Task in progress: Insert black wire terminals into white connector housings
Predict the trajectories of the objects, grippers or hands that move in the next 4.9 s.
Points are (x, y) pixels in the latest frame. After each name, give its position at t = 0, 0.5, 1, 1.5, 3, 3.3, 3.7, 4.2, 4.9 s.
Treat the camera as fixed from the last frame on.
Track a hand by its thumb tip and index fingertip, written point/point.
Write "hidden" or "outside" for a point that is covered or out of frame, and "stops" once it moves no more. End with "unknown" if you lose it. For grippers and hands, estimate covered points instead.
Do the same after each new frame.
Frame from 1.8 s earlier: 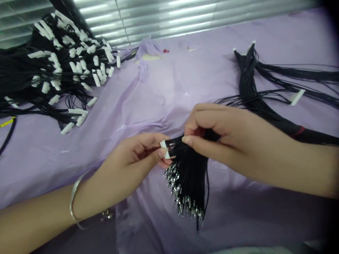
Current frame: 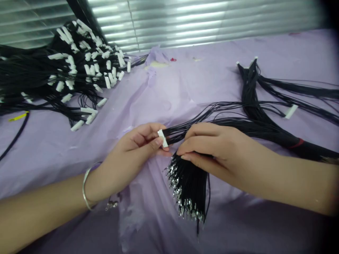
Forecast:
white connector housing with black wires: (163, 138) (163, 139) (163, 141) (165, 142) (174, 149) (174, 148) (173, 148) (172, 148) (172, 138)
black wire with metal terminal: (177, 155) (182, 140) (182, 140) (180, 140) (181, 148) (181, 146) (180, 147) (178, 147) hidden
left hand: (168, 139)/(173, 133) (167, 139)/(171, 135) (169, 140)/(176, 138) (172, 143)/(181, 141) (178, 151)/(180, 142) (177, 150)/(174, 144) (176, 150)/(174, 144) (175, 149)/(172, 144) (175, 140)/(180, 131)
right hand: (185, 154)/(179, 159) (188, 142)/(194, 149) (190, 144)/(194, 151) (188, 143)/(189, 150) (185, 148)/(184, 147) (187, 146)/(187, 147) (185, 145)/(186, 152) (182, 144)/(184, 152) (201, 117)/(197, 118)

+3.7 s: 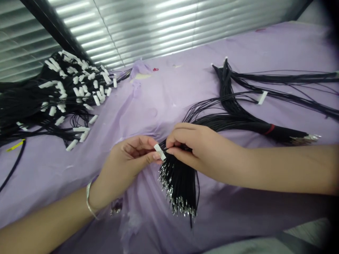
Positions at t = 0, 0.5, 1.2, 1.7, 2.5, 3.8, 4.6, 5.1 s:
white connector housing with black wires: (160, 152) (159, 152) (157, 143) (144, 139) (149, 141) (155, 155) stops
left hand: (162, 154)/(160, 148) (162, 153)/(158, 148) (153, 146)/(160, 136) (153, 140)/(157, 135) (155, 142)/(158, 134) (165, 156)/(167, 146) stops
right hand: (171, 148)/(172, 154) (168, 147)/(170, 154) (182, 120)/(180, 121) (174, 141)/(174, 143) (173, 154)/(174, 155) (175, 151)/(179, 159) (174, 149)/(182, 158) (172, 151)/(180, 158)

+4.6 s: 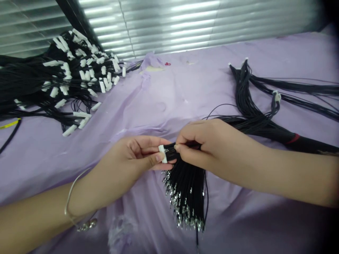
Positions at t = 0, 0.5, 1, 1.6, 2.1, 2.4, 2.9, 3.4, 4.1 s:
white connector housing with black wires: (163, 154) (164, 154) (164, 155) (158, 144) (154, 132) (153, 133) (156, 145) (157, 147) (159, 149)
black wire with metal terminal: hidden hidden hidden hidden (180, 149) (174, 148) (172, 150) (175, 147) (175, 147)
left hand: (173, 154)/(178, 145) (173, 155)/(178, 144) (172, 157)/(177, 146) (168, 143)/(174, 135) (162, 132)/(167, 124) (160, 133)/(166, 125) (164, 146)/(168, 137) (166, 149)/(171, 140) (169, 149)/(173, 140)
right hand: (183, 149)/(191, 160) (181, 150)/(188, 160) (176, 150)/(183, 161) (183, 144)/(179, 146) (183, 147)/(184, 150) (181, 145)/(177, 148) (180, 150)/(179, 157) (185, 148)/(189, 158) (182, 148)/(188, 156)

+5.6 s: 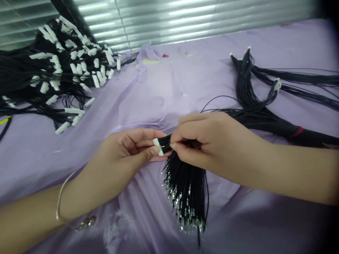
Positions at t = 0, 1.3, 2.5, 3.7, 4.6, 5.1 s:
white connector housing with black wires: (158, 147) (159, 144) (161, 135) (161, 139) (158, 139) (156, 140)
black wire with metal terminal: hidden hidden (167, 155) (173, 139) (169, 140) (167, 143)
left hand: (170, 148)/(174, 136) (170, 150)/(176, 137) (162, 136)/(164, 129) (165, 140)/(168, 132) stops
right hand: (175, 146)/(180, 156) (168, 146)/(173, 157) (175, 151)/(168, 156) (182, 141)/(187, 152) (177, 141)/(181, 151) (172, 143)/(177, 150)

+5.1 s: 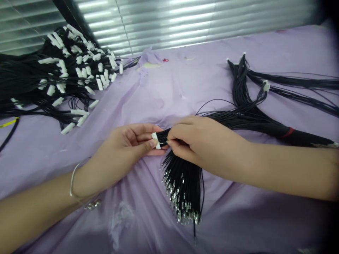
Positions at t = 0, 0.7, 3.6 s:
white connector housing with black wires: (156, 140) (156, 140) outside
left hand: (164, 140)/(167, 132) (165, 141)/(167, 132) (180, 167)/(179, 135)
right hand: (171, 142)/(176, 149) (168, 144)/(174, 149) outside

